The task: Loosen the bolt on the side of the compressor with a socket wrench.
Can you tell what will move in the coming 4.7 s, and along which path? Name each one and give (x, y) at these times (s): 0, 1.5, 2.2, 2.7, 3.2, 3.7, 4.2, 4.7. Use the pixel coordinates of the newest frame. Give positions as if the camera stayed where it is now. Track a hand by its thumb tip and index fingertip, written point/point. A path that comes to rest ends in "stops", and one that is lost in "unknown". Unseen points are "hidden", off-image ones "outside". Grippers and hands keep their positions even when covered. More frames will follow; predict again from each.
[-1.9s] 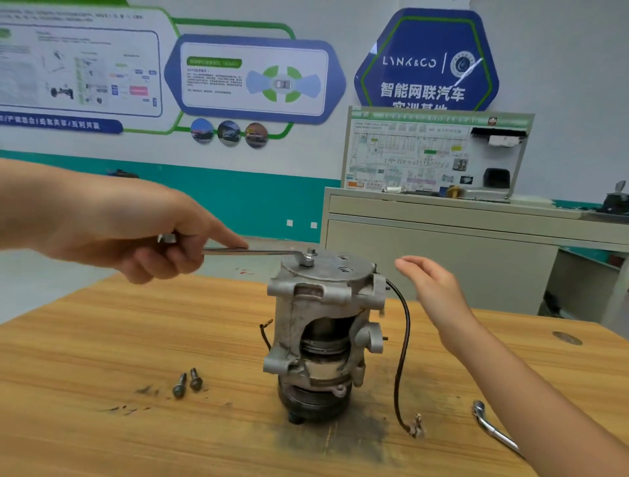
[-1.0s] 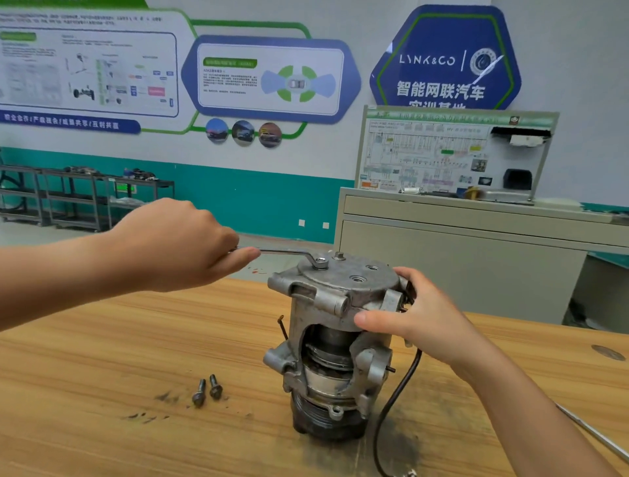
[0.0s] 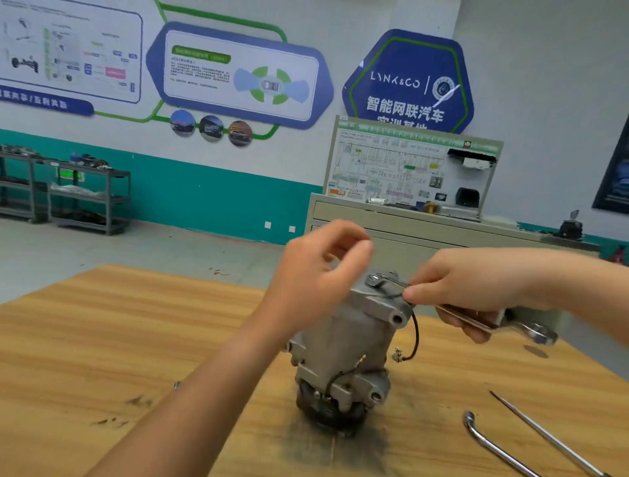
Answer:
silver offset ring wrench: (458, 314) (440, 286) (443, 286) (438, 278) (442, 275) (436, 272) (411, 296) (407, 291)
gray metal compressor: (346, 349) (365, 352) (366, 352) (365, 345) (379, 346) (387, 354) (384, 360) (383, 361)
left hand: (380, 247)/(388, 250) (346, 282)/(327, 256) (348, 281)/(334, 259) (354, 282)/(326, 256) (368, 289)/(358, 274) (381, 293)/(357, 277) (383, 302)/(365, 280) (372, 298)/(360, 274)
right hand: (400, 293)/(410, 317) (452, 276)/(496, 314) (456, 268)/(492, 309) (452, 260)/(472, 292) (437, 270)/(469, 283) (454, 278)/(442, 269) (447, 291)/(422, 278) (451, 292)/(452, 307)

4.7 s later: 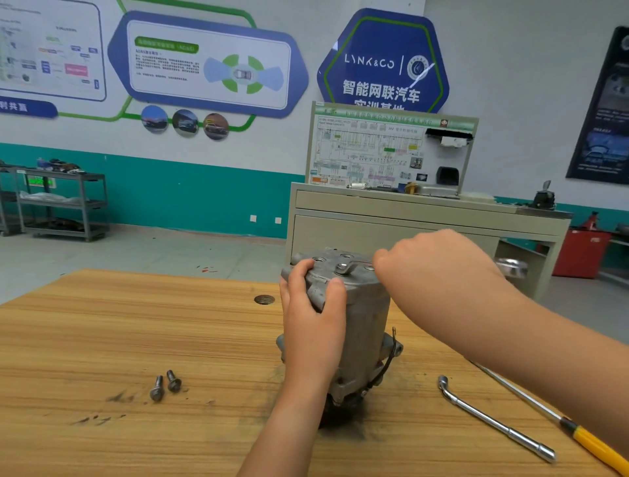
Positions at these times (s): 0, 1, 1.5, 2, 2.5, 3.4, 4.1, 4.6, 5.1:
silver offset ring wrench: (364, 265) (352, 224) (393, 268) (378, 274) (354, 252) (381, 272) (366, 244) (395, 255) (378, 283)
gray metal compressor: (354, 334) (344, 337) (356, 344) (356, 350) (353, 341) (347, 347) stops
left hand: (336, 275)/(323, 253) (324, 278)/(324, 256) (350, 285)/(328, 268) (350, 291)/(327, 272) (346, 290)/(322, 268) (335, 290)/(322, 269) stops
right hand: (405, 262)/(403, 275) (362, 208)/(361, 206) (411, 270)/(402, 265) (429, 285)/(416, 279) (352, 240)/(353, 237) (439, 282)/(384, 247) (385, 233)/(384, 234) (410, 256)/(402, 263) (475, 354)/(449, 326)

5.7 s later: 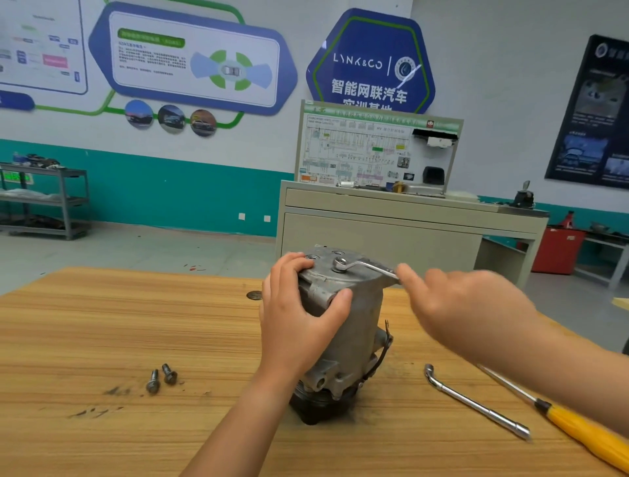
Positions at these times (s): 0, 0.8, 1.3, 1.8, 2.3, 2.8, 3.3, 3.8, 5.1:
silver offset ring wrench: (383, 271) (378, 259) (356, 283) (378, 263) (388, 257) (415, 186) (384, 261) (361, 263) (379, 259)
right hand: (460, 319)/(428, 285) (396, 267)/(384, 255) (389, 287)/(380, 280) (416, 267)/(398, 266) (397, 256)/(403, 258) (413, 204)/(414, 209) (406, 260)/(379, 241) (396, 276)/(370, 240) (398, 254)/(377, 246)

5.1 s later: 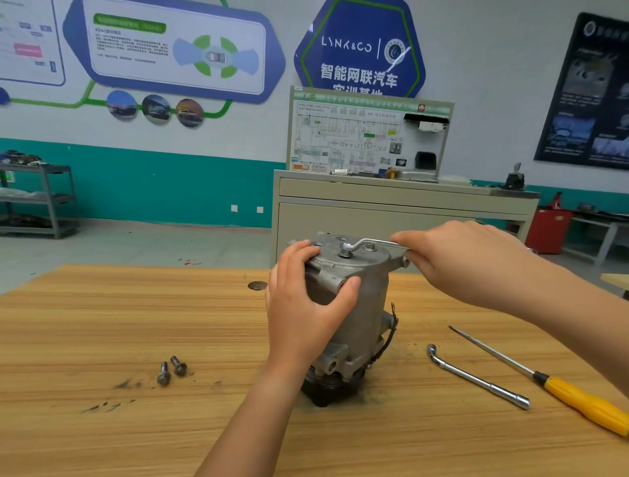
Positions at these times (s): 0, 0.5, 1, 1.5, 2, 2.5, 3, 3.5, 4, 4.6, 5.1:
silver offset ring wrench: (385, 243) (391, 246) (376, 155) (381, 246) (384, 235) (362, 220) (402, 222) (386, 246) (387, 251) (345, 229) (397, 166)
right hand: (404, 238)/(383, 230) (414, 263)/(411, 250) (369, 173)/(371, 181) (413, 248)/(396, 239) (395, 237)/(386, 229) (368, 206)/(363, 205) (412, 231)/(432, 252) (416, 252)/(407, 255) (427, 254)/(409, 257) (335, 220)/(331, 213) (405, 186)/(387, 155)

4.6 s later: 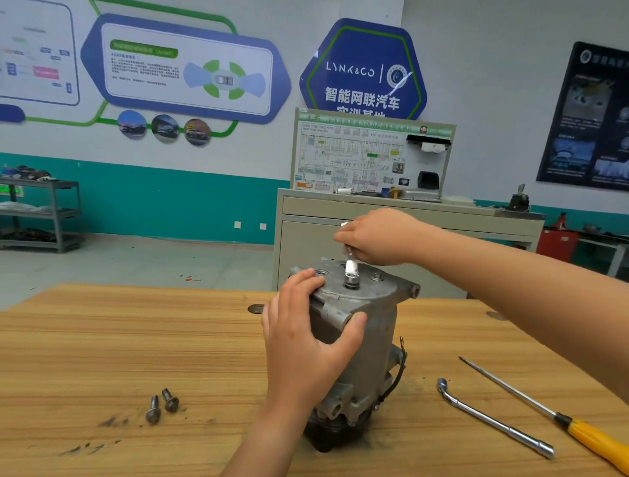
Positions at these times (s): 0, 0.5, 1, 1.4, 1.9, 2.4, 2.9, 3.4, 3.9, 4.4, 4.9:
silver offset ring wrench: (350, 255) (405, 192) (376, 279) (381, 279) (387, 270) (350, 190) (396, 278) (395, 268) (384, 270) (401, 283) (377, 274)
gray metal compressor: (362, 356) (364, 358) (364, 362) (363, 359) (365, 357) (366, 357) (365, 363) (366, 373) (363, 365) stops
left hand: (361, 314)/(330, 277) (360, 315)/(331, 276) (361, 312)/(330, 277) (359, 311)/(328, 277) (360, 313)/(329, 276) (361, 316)/(330, 277) (376, 316)/(328, 280) (376, 319)/(330, 277) (370, 313)/(331, 287) stops
right hand: (339, 245)/(335, 238) (414, 213)/(394, 181) (418, 293)/(387, 270) (416, 282)/(392, 270) (413, 265)/(379, 255) (358, 194)/(354, 191) (416, 281)/(395, 271) (438, 270)/(411, 260) (433, 269)/(407, 267) (425, 290)/(401, 254) (415, 292)/(393, 281)

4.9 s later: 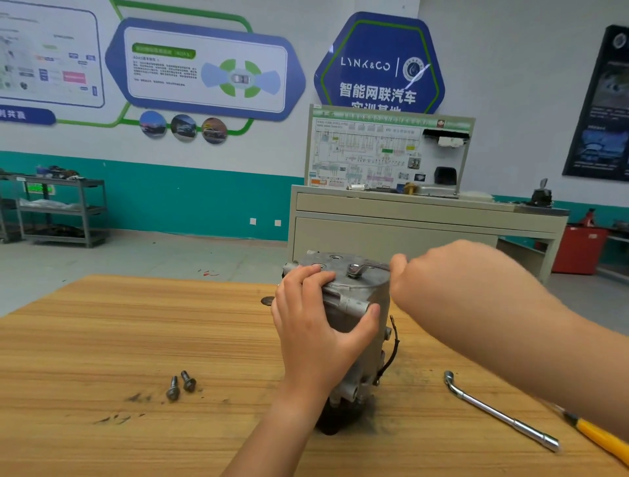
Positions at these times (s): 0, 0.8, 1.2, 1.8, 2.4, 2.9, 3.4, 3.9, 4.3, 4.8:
silver offset ring wrench: (379, 266) (363, 239) (411, 179) (389, 269) (353, 251) (401, 172) (385, 262) (355, 267) (375, 267) (352, 241)
right hand: (415, 282)/(396, 273) (372, 229)/(366, 225) (418, 197)/(413, 192) (435, 279)/(407, 269) (346, 236)/(333, 231) (386, 185)/(387, 197) (421, 273)/(401, 274) (387, 296)/(386, 293) (411, 286)/(398, 286) (348, 224)/(343, 225)

